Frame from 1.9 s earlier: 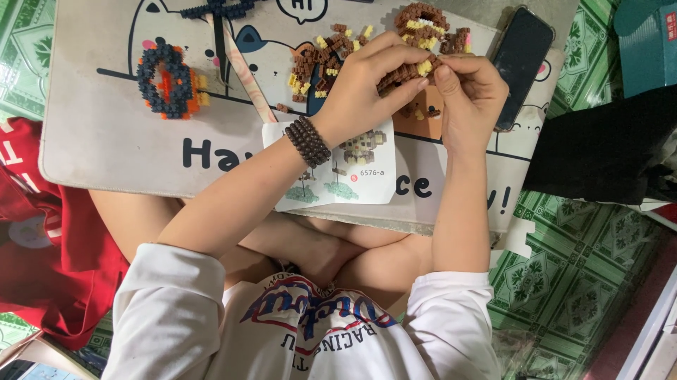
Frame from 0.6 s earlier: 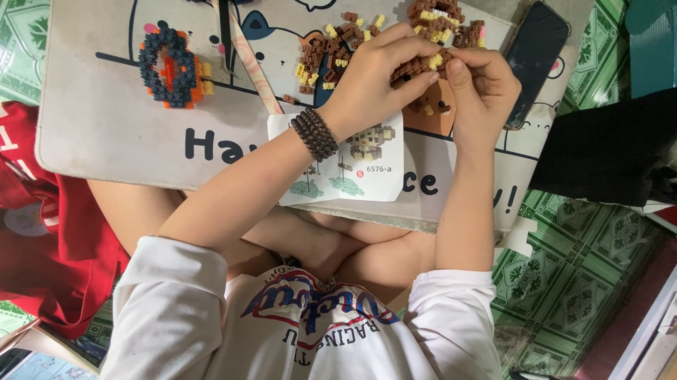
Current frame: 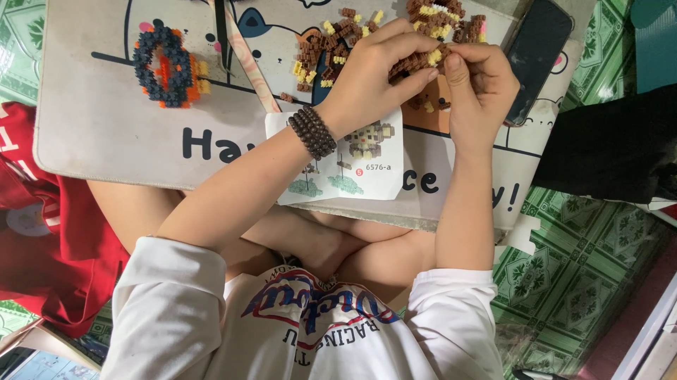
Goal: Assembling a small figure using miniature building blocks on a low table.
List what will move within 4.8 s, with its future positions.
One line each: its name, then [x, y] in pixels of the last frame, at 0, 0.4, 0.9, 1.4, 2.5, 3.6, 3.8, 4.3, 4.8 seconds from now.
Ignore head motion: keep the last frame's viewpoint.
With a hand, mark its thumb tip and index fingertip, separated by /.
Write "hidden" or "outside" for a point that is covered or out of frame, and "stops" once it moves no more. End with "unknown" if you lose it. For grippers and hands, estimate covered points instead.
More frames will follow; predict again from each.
brown and yellow block figure: [420, 62] [419, 63] [420, 65] [433, 71] [436, 57] [430, 65] [434, 61] [479, 40] [491, 44]
left hand: [434, 69]/[437, 47] [434, 69]/[436, 48] [432, 68]/[437, 51] [444, 72]/[439, 55] [440, 58]/[449, 44] [435, 60]/[440, 47] [439, 58]/[449, 37] [441, 80]/[455, 47] [442, 72]/[445, 50]
right hand: [453, 58]/[452, 51] [449, 58]/[451, 51] [447, 61]/[454, 51] [459, 65]/[454, 39] [437, 69]/[453, 30] [434, 74]/[448, 39] [438, 67]/[458, 33] [484, 55]/[524, 15] [476, 60]/[523, 32]

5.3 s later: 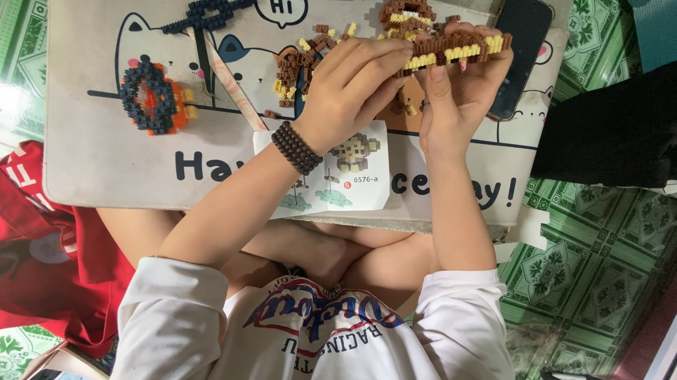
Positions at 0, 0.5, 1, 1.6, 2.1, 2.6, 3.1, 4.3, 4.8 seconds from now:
brown and yellow block figure: [450, 51] [444, 68] [449, 90] [441, 100] [441, 96] [403, 59] [415, 50] [430, 44] [431, 46]
left hand: [399, 68]/[409, 55] [402, 74]/[404, 52] [404, 84]/[413, 71] [400, 90]/[411, 79] [396, 84]/[410, 71] [386, 71]/[396, 44] [394, 69]/[395, 55] [396, 69]/[392, 69] [397, 73]/[394, 74]
right hand: [438, 67]/[478, 37] [438, 78]/[455, 58] [432, 85]/[446, 79] [428, 96]/[444, 90] [460, 109]/[447, 89] [400, 89]/[408, 68] [409, 75]/[412, 71] [415, 73]/[414, 68] [416, 72]/[413, 72]

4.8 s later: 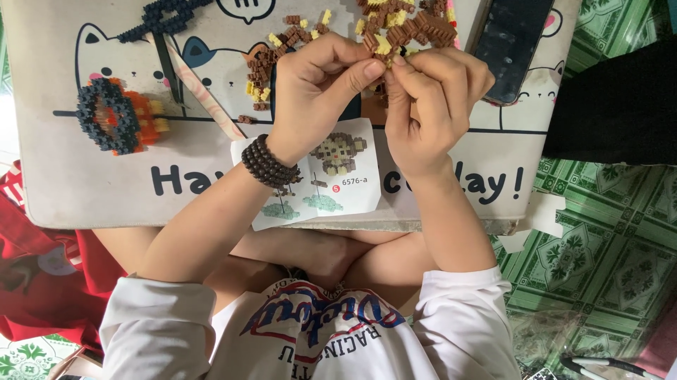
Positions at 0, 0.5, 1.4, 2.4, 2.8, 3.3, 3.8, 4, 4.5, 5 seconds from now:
brown and yellow block figure: [410, 33] [408, 31] [382, 83] [382, 64] [383, 60] [372, 67] [378, 62] [380, 67] [381, 74] [383, 65]
left hand: [374, 67]/[373, 67] [374, 67]/[396, 50] [369, 61]/[389, 38] [395, 80]/[388, 55] [383, 66]/[382, 55] [378, 73]/[396, 50] [350, 54]/[362, 44] [367, 61]/[380, 53] [379, 73]/[388, 64] [376, 99]/[409, 58]
right hand: [394, 65]/[392, 65] [412, 47]/[416, 27] [410, 75]/[416, 35] [425, 59]/[430, 46] [421, 61]/[426, 56] [397, 73]/[399, 58] [404, 72]/[409, 61] [402, 73]/[405, 57] [394, 79]/[396, 71] [411, 70]/[413, 64]

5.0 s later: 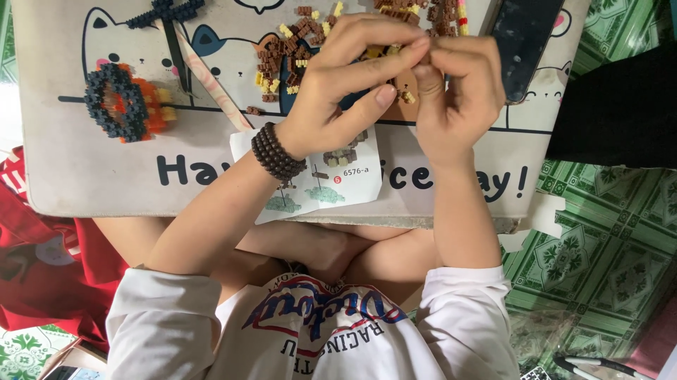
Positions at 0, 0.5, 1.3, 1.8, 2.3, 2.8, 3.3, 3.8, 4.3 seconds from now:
brown and yellow block figure: [397, 58] [389, 70] [397, 71] stops
left hand: [389, 92]/[424, 51] [393, 72]/[410, 50] [388, 63]/[408, 51] stops
right hand: [424, 64]/[426, 59] [409, 67]/[411, 55] [409, 77]/[412, 61] stops

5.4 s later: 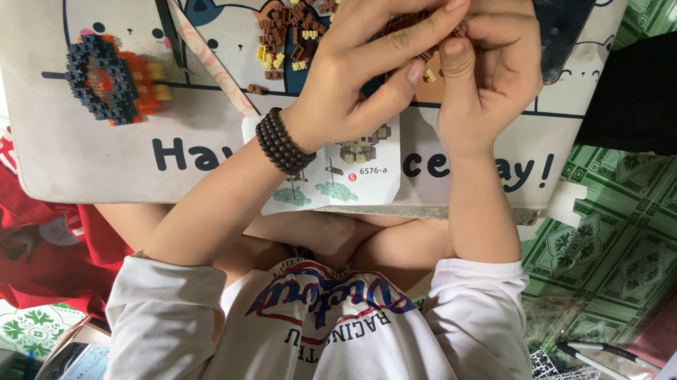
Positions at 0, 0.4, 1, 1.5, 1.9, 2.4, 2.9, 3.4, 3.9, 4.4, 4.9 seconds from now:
brown and yellow block figure: [418, 32] [410, 25] [413, 31] [419, 45] [429, 39] [414, 21] [412, 21] [408, 24] [408, 25] [409, 28] [420, 26]
left hand: [415, 62]/[454, 13] [421, 52]/[452, 17] [418, 56]/[450, 13] [420, 64]/outside [438, 62]/outside [423, 43]/outside [423, 44]/outside [423, 46]/outside [422, 49]/[426, 2] [418, 47]/[427, 5] [428, 48]/outside
right hand: [457, 39]/[464, 35] [448, 36]/[452, 30] [441, 34]/[446, 28] [472, 29]/[470, 15] [488, 20]/[483, 8] [472, 7]/outside [474, 9]/outside [472, 11]/outside [473, 16]/[471, 4] [468, 14]/[469, 6] [468, 22]/outside

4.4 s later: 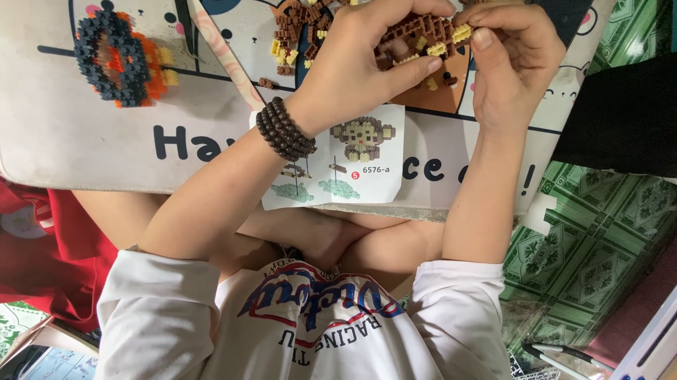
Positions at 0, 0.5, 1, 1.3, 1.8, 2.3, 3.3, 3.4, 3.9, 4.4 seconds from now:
brown and yellow block figure: [425, 36] [437, 35] [447, 26] [447, 25] [444, 36] [442, 34] [444, 51] [444, 51] [434, 51] [437, 46]
left hand: [432, 55]/[448, 16] [445, 56]/[439, 3] [439, 46]/outside [434, 44]/outside [435, 48]/outside [430, 47]/outside [438, 51]/outside [435, 49]/outside [427, 41]/[447, 3] [432, 45]/outside
right hand: [479, 28]/[480, 21] [480, 36]/[480, 9] [473, 48]/[476, 4] [456, 49]/outside [454, 55]/outside [451, 56]/outside [450, 32]/outside [454, 32]/[459, 9] [450, 33]/[456, 11] [456, 39]/[470, 8]

